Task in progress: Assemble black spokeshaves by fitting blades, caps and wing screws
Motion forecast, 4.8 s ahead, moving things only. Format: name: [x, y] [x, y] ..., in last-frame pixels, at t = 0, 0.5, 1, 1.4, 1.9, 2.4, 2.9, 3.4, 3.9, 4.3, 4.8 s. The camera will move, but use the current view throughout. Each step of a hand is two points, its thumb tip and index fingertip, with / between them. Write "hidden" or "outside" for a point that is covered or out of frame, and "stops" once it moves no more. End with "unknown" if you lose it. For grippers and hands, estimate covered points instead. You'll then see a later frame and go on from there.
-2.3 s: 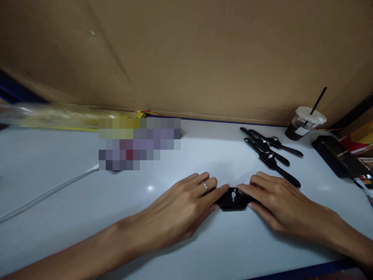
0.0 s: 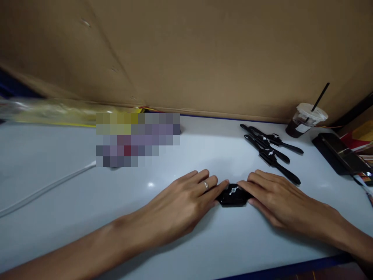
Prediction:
black spokeshave: [234, 196] [234, 196] [234, 196] [234, 195] [234, 196] [232, 199] [230, 199] [232, 193] [250, 149] stops
black spokeshave: [274, 139] [274, 139] [274, 139] [274, 139] [274, 139] [274, 139] [274, 139] [274, 139] [274, 140] [275, 139] [251, 149]
left hand: [213, 194]/[229, 182] [212, 196]/[225, 187] [214, 195]/[221, 193] [213, 195]/[226, 188] [212, 194]/[225, 189] [214, 196]/[226, 191] [213, 201]/[225, 199] [218, 193]/[231, 183] [214, 193]/[228, 181] [215, 193]/[230, 182] [207, 185]/[227, 171]
right hand: [258, 196]/[240, 194] [258, 197]/[239, 190] [259, 196]/[240, 195] [262, 194]/[242, 197] [262, 194]/[240, 195] [233, 192]/[242, 199] [236, 188]/[239, 200] [237, 182]/[240, 191] [289, 147]/[286, 144] [285, 147]/[283, 146] [269, 159]/[265, 155]

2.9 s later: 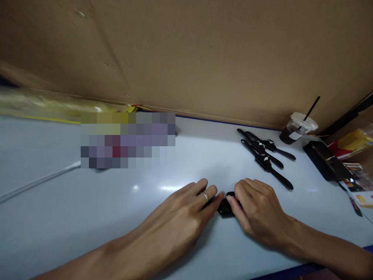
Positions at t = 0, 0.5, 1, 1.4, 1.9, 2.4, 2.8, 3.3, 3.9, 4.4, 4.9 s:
black spokeshave: [226, 205] [227, 199] [246, 155] stops
black spokeshave: [269, 145] [269, 145] [268, 146] [270, 145] [248, 155] [227, 193] [232, 204] [230, 213] [229, 215] [233, 208] [228, 211]
left hand: [208, 208]/[220, 205] [214, 199]/[227, 189] [209, 198]/[224, 187] [211, 198]/[226, 187] [203, 191]/[225, 176] [209, 196]/[222, 184] [216, 206]/[225, 202] [215, 214]/[220, 219] [214, 214]/[221, 217] [217, 204]/[224, 202] [226, 220]/[227, 197]
right hand: [232, 193]/[234, 206] [233, 188]/[235, 196] [282, 153]/[279, 150] [279, 153]/[276, 152] [264, 164]/[260, 161] [248, 194]/[239, 194] [234, 199]/[240, 202] [235, 204]/[239, 215] [237, 200]/[237, 215] [249, 179]/[254, 191] [242, 203]/[230, 206]

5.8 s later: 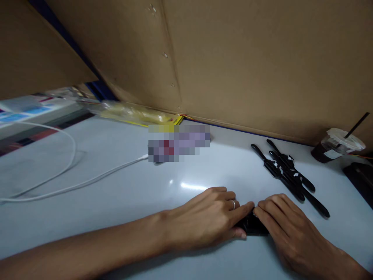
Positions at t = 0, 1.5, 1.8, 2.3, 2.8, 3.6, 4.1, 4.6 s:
black spokeshave: [252, 223] [253, 224] [254, 224] [255, 224] [253, 224] [254, 224] [256, 224] [245, 193]
left hand: [246, 238]/[245, 214] [247, 229]/[250, 209] [247, 228]/[250, 209] [246, 230]/[250, 209] [245, 229]/[250, 208] [246, 226]/[248, 209] [245, 224]/[235, 219] [236, 196]/[225, 192]
right hand: [271, 220]/[251, 213] [276, 218]/[257, 221] [280, 217]/[260, 219] [277, 218]/[262, 227] [276, 220]/[257, 222] [261, 223]/[256, 209] [268, 197]/[268, 200] [301, 172]/[301, 171]

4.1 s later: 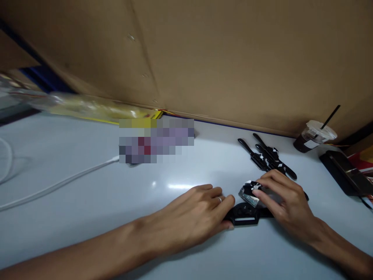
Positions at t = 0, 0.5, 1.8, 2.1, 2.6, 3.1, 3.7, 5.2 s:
black spokeshave: [244, 215] [233, 187] [224, 163] stops
black spokeshave: [271, 152] [271, 152] [236, 231] [245, 208] [245, 208] [242, 222] [242, 219] [243, 213]
steel blade with black cap: [249, 194] [251, 190] [251, 190] [249, 179] stops
left hand: [234, 216]/[224, 213] [224, 191]/[213, 188] [232, 212]/[236, 207] [229, 200]/[229, 200] [233, 216]/[233, 202] [237, 231]/[234, 212] [235, 228]/[233, 211] [234, 218]/[238, 203]
right hand: [255, 188]/[255, 192] [286, 162]/[286, 161] [264, 237]/[259, 236] [269, 213]/[252, 186] [260, 205]/[254, 204] [257, 216]/[241, 219] [256, 211]/[240, 214] [259, 213]/[242, 219]

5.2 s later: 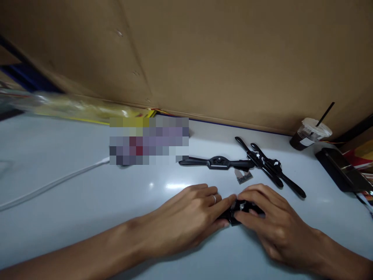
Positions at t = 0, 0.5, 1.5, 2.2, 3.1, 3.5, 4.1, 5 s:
black spokeshave: [239, 212] [240, 214] [239, 215] [241, 215] [239, 219] stops
left hand: [230, 218]/[234, 202] [230, 218]/[236, 202] [228, 219]/[236, 201] [228, 219]/[236, 202] [231, 223]/[231, 210] [230, 222]/[228, 213] stops
right hand: [254, 212]/[237, 219] [256, 214]/[239, 219] [255, 213]/[242, 222] [256, 208]/[245, 208] [242, 217]/[242, 213] [246, 217]/[236, 212] [242, 212]/[241, 210] [245, 215]/[238, 217]

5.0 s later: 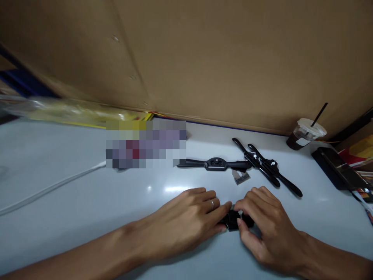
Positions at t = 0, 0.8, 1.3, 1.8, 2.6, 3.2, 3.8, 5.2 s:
black spokeshave: [235, 219] [236, 217] [236, 218] [235, 219] [235, 219] [236, 216] [240, 217] [220, 170]
left hand: [228, 221]/[225, 215] [228, 222]/[219, 220] [228, 222]/[223, 215] [228, 220]/[223, 216] [228, 220]/[219, 220] [228, 223]/[226, 213] [227, 220]/[231, 206] [208, 172]/[201, 174]
right hand: [243, 215]/[235, 217] [237, 211]/[236, 209] [237, 209]/[230, 204] [242, 212]/[231, 209] [239, 214]/[233, 219] [243, 212]/[237, 219] [250, 185]/[247, 185] [279, 176]/[284, 177]

